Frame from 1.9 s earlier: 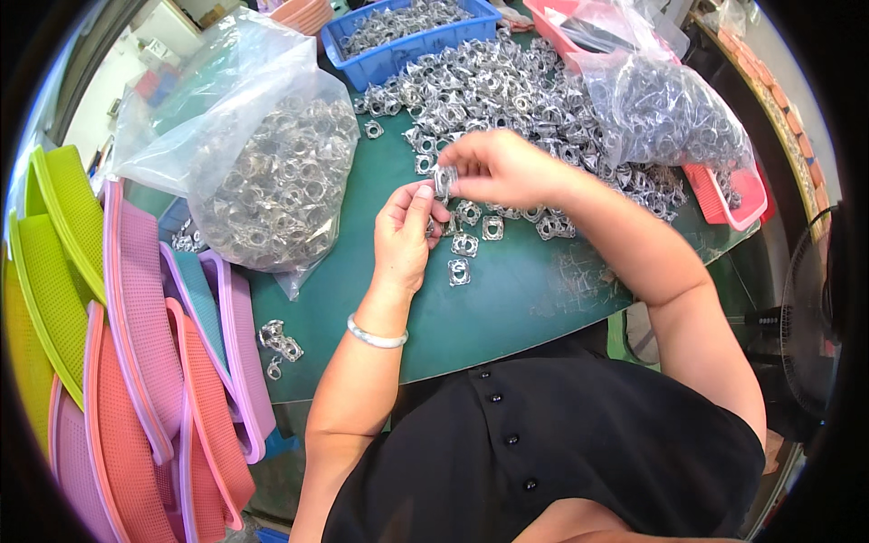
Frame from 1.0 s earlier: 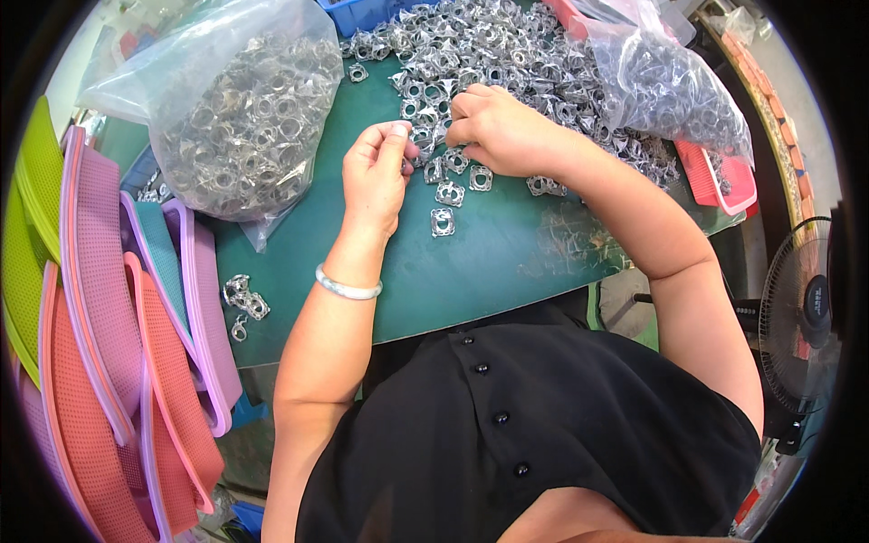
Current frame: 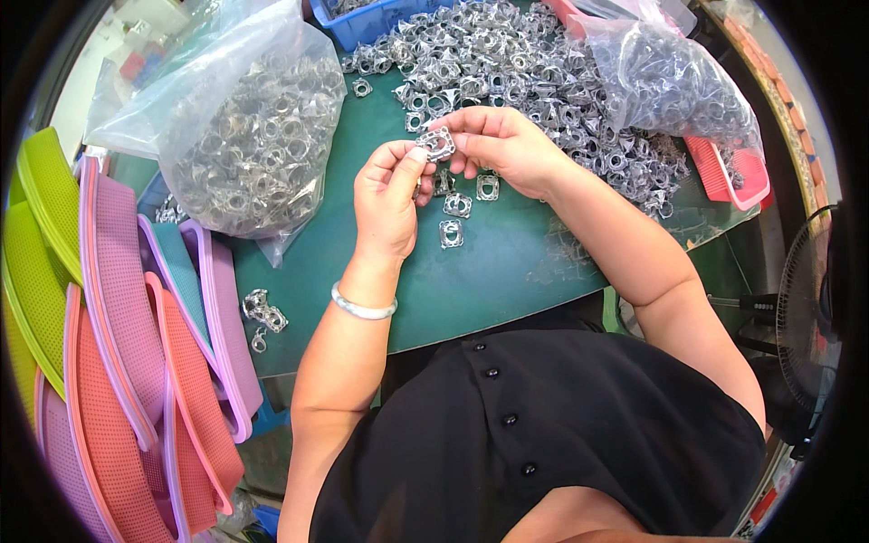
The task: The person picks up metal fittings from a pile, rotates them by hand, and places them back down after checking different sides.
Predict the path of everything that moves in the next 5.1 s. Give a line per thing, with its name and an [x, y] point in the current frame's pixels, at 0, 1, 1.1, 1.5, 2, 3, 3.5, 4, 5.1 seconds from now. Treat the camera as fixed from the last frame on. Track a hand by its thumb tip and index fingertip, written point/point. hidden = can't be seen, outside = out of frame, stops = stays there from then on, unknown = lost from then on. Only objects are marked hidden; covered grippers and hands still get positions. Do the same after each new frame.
square silver metal fitting: [436, 144] [433, 162] [432, 161] [435, 151] [436, 151] [443, 149] [401, 150] [400, 172] [404, 170]
square silver metal fitting: [443, 182] [443, 182] [443, 182] [443, 182] [443, 182] [443, 182] [443, 182] [443, 182] [435, 145]
left hand: [417, 149]/[423, 151] [413, 144]/[420, 149] [407, 142]/[418, 147] [396, 141]/[416, 155] [412, 144]/[432, 162] [448, 162]/[442, 142] [395, 152]/[396, 126] [389, 141]/[404, 131] [441, 159]/[428, 137]
right hand: [452, 143]/[432, 135] [452, 175]/[422, 143] [452, 175]/[424, 142] [453, 167]/[431, 129] [455, 167]/[433, 129] [468, 156]/[436, 106] [471, 159]/[444, 153] [458, 167]/[454, 162] [459, 157]/[445, 111]

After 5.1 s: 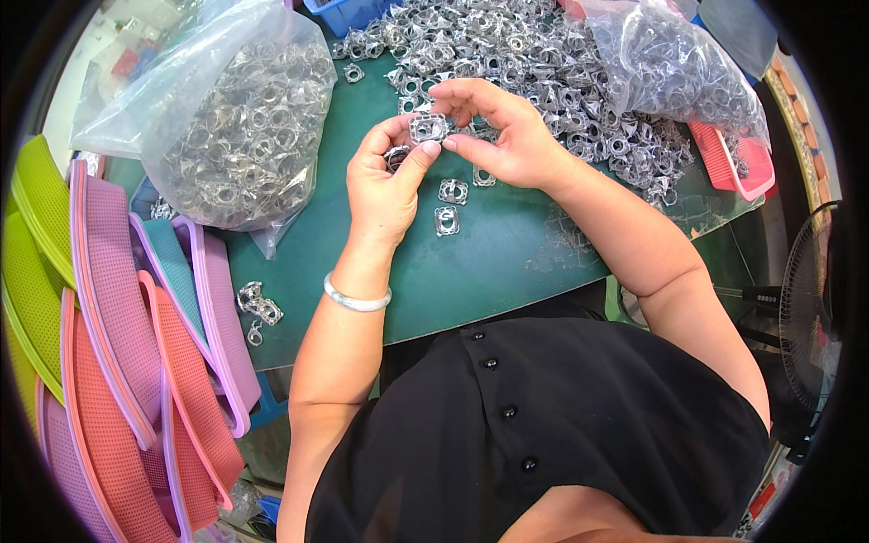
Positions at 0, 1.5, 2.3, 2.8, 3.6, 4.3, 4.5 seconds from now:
square silver metal fitting: [428, 129] [424, 135] [425, 128] [425, 128] [430, 128] [394, 134] [395, 135]
left hand: [434, 143]/[421, 122] [406, 140]/[416, 121] [410, 143]/[419, 118] [409, 146]/[419, 118] [428, 142]/[430, 135] [364, 133]/[385, 101] [370, 133]/[382, 107]
right hand: [454, 142]/[438, 94] [451, 146]/[431, 112] [448, 142]/[430, 111] [449, 143]/[431, 111] [457, 137]/[434, 106] [468, 185]/[452, 174] [463, 182]/[449, 178]

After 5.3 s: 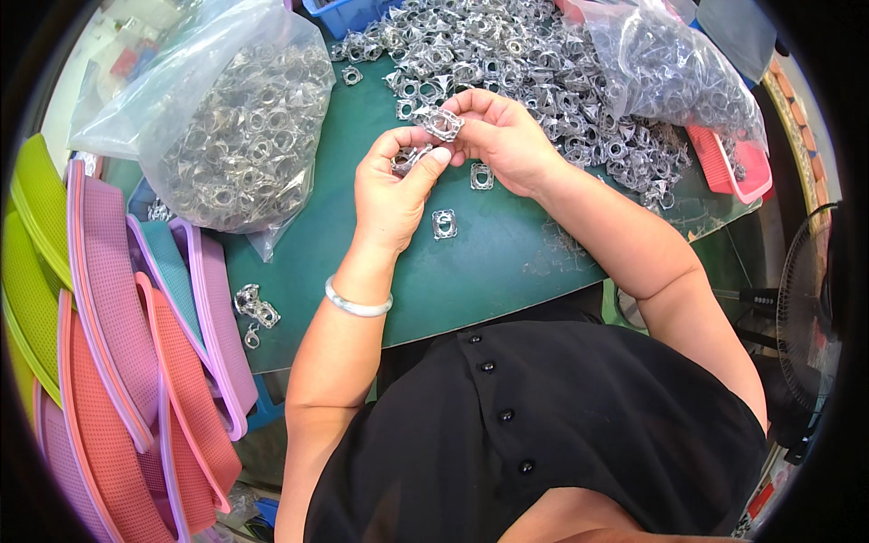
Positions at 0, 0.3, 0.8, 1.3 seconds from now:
left hand: [447, 152]/[434, 139] [435, 145]/[417, 125] [438, 150]/[419, 118] [433, 148]/[415, 118]
right hand: [449, 123]/[435, 114] [438, 136]/[429, 132] [443, 137]/[426, 124] [449, 144]/[424, 118]

